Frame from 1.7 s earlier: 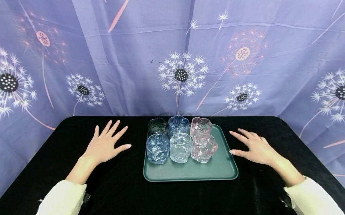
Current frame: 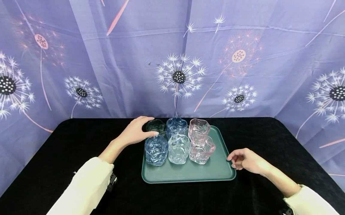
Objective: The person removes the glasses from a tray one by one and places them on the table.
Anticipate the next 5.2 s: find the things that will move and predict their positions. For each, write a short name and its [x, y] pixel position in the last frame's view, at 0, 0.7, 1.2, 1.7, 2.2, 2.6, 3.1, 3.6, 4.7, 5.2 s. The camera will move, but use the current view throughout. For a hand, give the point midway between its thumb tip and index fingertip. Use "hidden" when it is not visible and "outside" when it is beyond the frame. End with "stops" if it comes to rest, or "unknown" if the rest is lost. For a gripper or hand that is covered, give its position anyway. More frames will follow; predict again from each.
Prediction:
dark smoky glass: [155, 128] [156, 128] [156, 128] [156, 128] [155, 127] [150, 125] [131, 122] [109, 125] [93, 131] [92, 131]
left hand: [157, 126] [164, 125] [163, 125] [163, 125] [162, 124] [155, 118] [135, 115] [113, 117] [94, 122] [92, 123]

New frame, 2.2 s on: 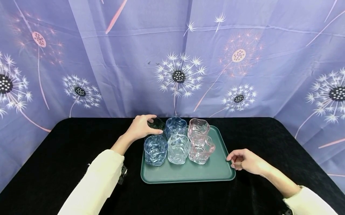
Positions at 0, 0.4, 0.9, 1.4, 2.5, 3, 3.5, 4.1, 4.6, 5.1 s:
dark smoky glass: [155, 127] [149, 124] [130, 122] [108, 124] [91, 131] stops
left hand: [161, 124] [155, 118] [135, 115] [112, 116] [92, 122] [91, 123] [87, 120] [96, 118] [119, 126] [145, 140]

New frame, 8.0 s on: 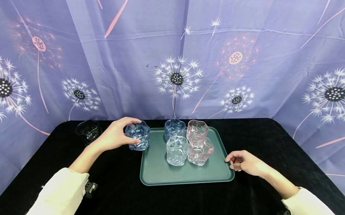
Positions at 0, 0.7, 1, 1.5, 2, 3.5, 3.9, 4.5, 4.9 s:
blue glass: [138, 136] [117, 132] [114, 132] stops
left hand: [142, 132] [121, 126] [118, 126] [116, 125] [114, 124] [114, 127] [125, 131] [148, 143] [163, 145]

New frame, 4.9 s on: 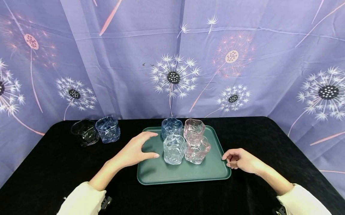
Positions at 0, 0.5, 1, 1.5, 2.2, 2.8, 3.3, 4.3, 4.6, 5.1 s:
blue glass: [172, 128] [172, 128] [172, 128] [173, 128] [172, 128] [172, 127] [169, 130] [151, 137] [146, 136] [133, 139]
left hand: [160, 145] [172, 139] [174, 129] [176, 125] [176, 124] [176, 125] [172, 126] [155, 130] [150, 131] [136, 132]

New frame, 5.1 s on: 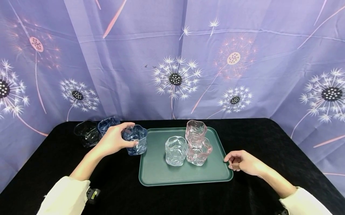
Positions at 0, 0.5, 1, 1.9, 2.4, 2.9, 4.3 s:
blue glass: [135, 140] [120, 144] [101, 149] [76, 153] stops
left hand: [138, 133] [123, 137] [102, 142] [76, 145] [75, 144] [75, 144] [98, 134]

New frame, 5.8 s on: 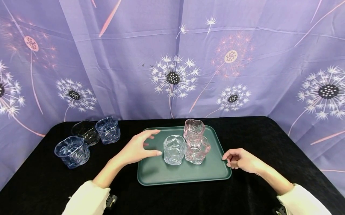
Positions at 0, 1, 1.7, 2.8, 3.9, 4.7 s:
clear glass: [175, 150] [175, 150] [175, 150] [166, 148] [125, 144] [105, 146]
left hand: [162, 142] [180, 146] [180, 145] [171, 144] [129, 139] [109, 140]

